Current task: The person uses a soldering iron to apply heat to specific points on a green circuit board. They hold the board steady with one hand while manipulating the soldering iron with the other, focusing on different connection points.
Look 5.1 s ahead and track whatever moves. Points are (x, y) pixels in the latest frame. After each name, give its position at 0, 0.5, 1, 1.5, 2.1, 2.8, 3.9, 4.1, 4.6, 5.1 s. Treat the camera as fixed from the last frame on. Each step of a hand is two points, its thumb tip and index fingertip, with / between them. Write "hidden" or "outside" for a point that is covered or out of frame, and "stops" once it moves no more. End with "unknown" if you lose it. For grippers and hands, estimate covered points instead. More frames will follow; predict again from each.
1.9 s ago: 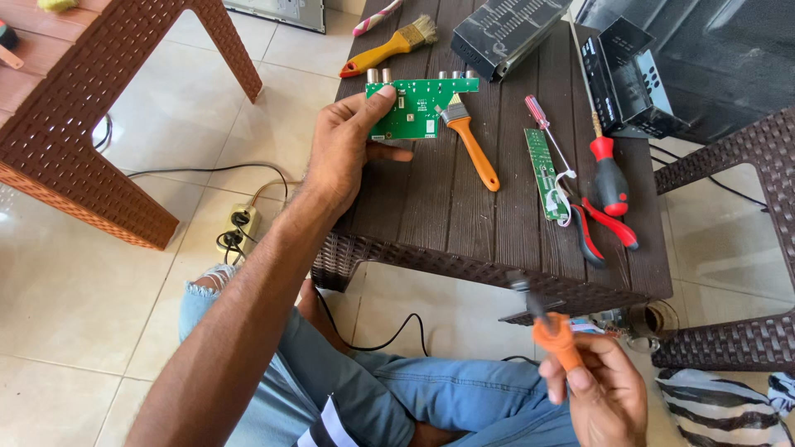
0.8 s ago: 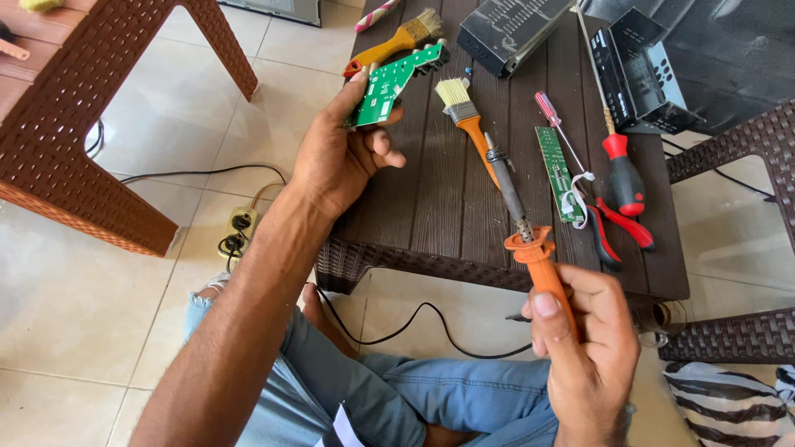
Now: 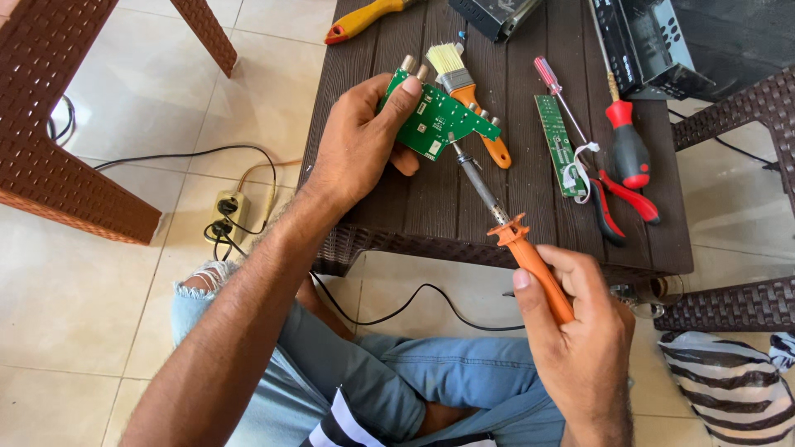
orange-handled soldering iron: (511, 232) (505, 232) (504, 230) (505, 232) (497, 235) (494, 236) stops
right hand: (525, 276)/(538, 256) (520, 274)/(533, 256) (518, 273)/(533, 254) (517, 271)/(529, 254) (505, 275)/(525, 256) (501, 275)/(521, 256) (499, 278)/(517, 262) (500, 278)/(517, 262) (497, 281)/(514, 266) (496, 280)/(511, 264)

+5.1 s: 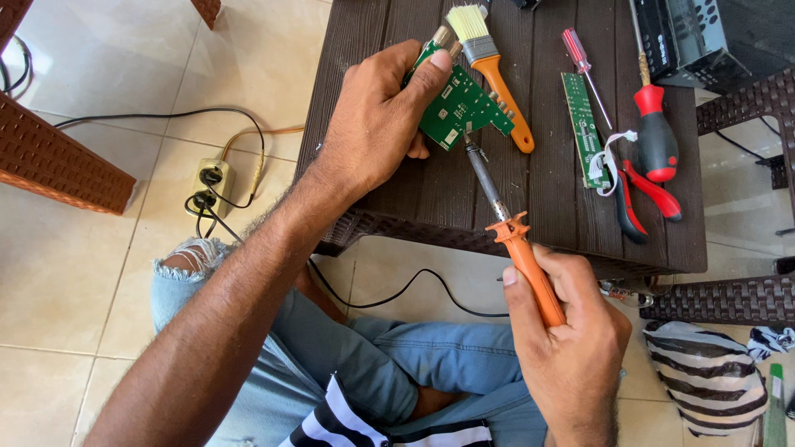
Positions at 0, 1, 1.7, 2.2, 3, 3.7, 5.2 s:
green circuit board with metal connectors: (457, 103) (456, 103) (462, 104) (465, 109) (465, 122) (489, 124) (487, 128)
orange-handled soldering iron: (509, 230) (507, 229) (519, 233) (698, 200) (643, 124) (613, 82) (641, 121)
left hand: (446, 53)/(419, 103) (445, 54)/(416, 103) (445, 51)/(422, 102) (450, 49)/(436, 106) (473, 68)/(415, 102) (496, 81)/(439, 99) (496, 81)/(431, 102)
right hand: (514, 275)/(530, 258) (512, 275)/(527, 260) (527, 279)/(547, 258) (771, 345)/(739, 277) unknown

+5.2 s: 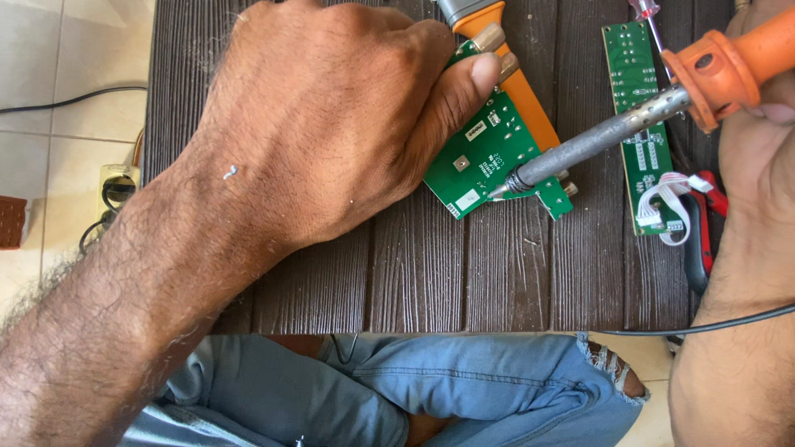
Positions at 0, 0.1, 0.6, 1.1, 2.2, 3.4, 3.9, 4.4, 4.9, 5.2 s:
orange-handled soldering iron: (708, 82) (701, 84) (677, 83) (671, 84) (695, 86) (711, 73) (700, 75) (702, 79) (701, 88) (698, 90)
left hand: (497, 65)/(385, 103) (496, 66)/(386, 102) (490, 69)/(388, 106) (490, 68)/(382, 108) (487, 64)/(378, 107) (486, 60)/(369, 109) (485, 56)/(374, 111) stops
right hand: (787, 62)/outside (784, 53)/outside (787, 29)/(794, 82) (794, 27)/(792, 81) outside outside (783, 65)/outside outside outside/(785, 81) outside/(773, 66)

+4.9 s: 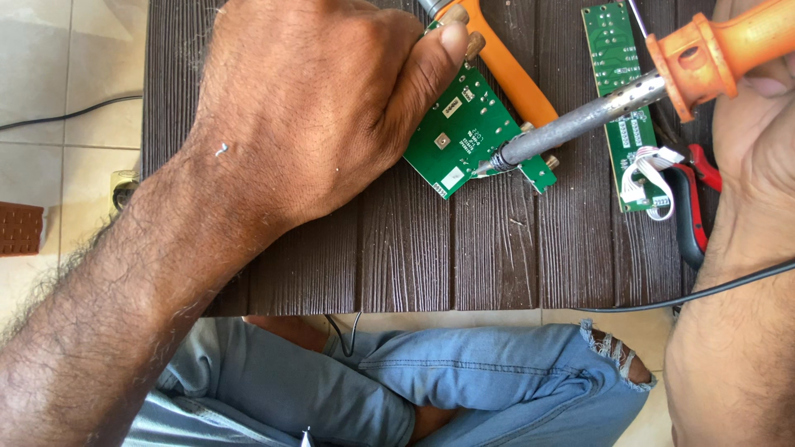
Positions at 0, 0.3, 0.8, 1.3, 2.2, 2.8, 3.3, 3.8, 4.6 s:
orange-handled soldering iron: (691, 66) (689, 68) (694, 60) (694, 57) (682, 58) (682, 64) (683, 70) (676, 74) (665, 80)
left hand: (461, 33)/(356, 100) (463, 34)/(356, 99) (461, 33)/(351, 98) (461, 32)/(352, 94) (455, 30)/(351, 76) (452, 29)/(354, 66) (452, 31)/(358, 68) (454, 30)/(346, 87) (463, 35)/(357, 100)
right hand: outside/(776, 54) outside/(764, 40) outside/(774, 28) (793, 18)/(792, 55) (778, 43)/(789, 75) (782, 31)/(789, 85) (760, 56)/(718, 34) (766, 62)/(787, 89) outside/(790, 85)

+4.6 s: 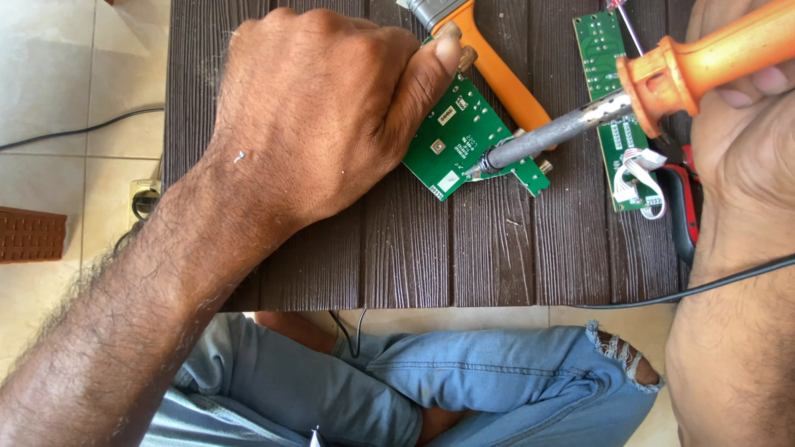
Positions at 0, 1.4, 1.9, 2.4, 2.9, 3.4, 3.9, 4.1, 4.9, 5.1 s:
orange-handled soldering iron: (656, 84) (691, 182) (565, 331) (538, 331) (527, 332) (521, 337) (511, 340) (505, 341) (489, 335) (489, 334)
left hand: (456, 48)/(359, 110) (453, 48)/(357, 106) (461, 47)/(370, 94) (459, 41)/(372, 95) (456, 42)/(368, 97) (456, 40)/(364, 97) stops
right hand: (781, 20)/(777, 87) outside/(785, 216) outside/(644, 392) (579, 445)/(587, 382) (560, 443)/(568, 389) (545, 440)/(555, 395) (521, 435)/(525, 395) (510, 426)/(508, 399) (479, 409)/(476, 392) (479, 409)/(476, 392)

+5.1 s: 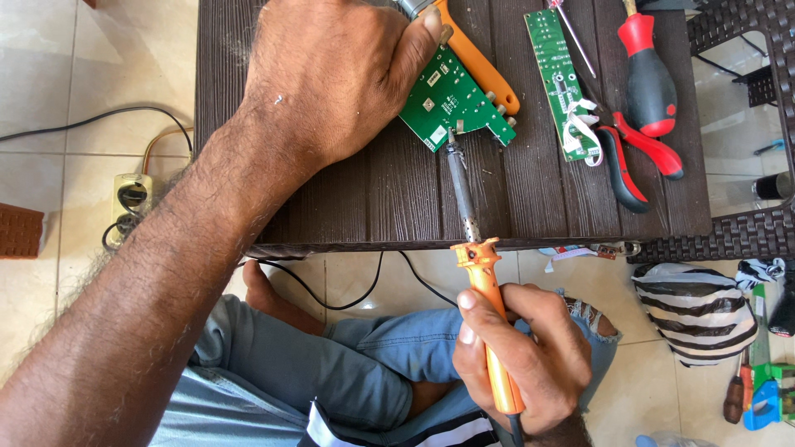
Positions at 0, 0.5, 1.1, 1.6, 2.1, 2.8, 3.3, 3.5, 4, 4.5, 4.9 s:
orange-handled soldering iron: (476, 255) (473, 254) (466, 254) (466, 253) (486, 257) (479, 254) (482, 249) (486, 248) (503, 253) stops
right hand: (471, 318)/(468, 300) (466, 317)/(465, 301) (459, 322)/(465, 298) (468, 328)/(474, 299) (497, 337)/(510, 303) (488, 331)/(494, 301) (500, 323)/(505, 291) (504, 323)/(512, 292) (534, 335)/(540, 297) (519, 327)/(522, 293) (526, 331)/(532, 294)

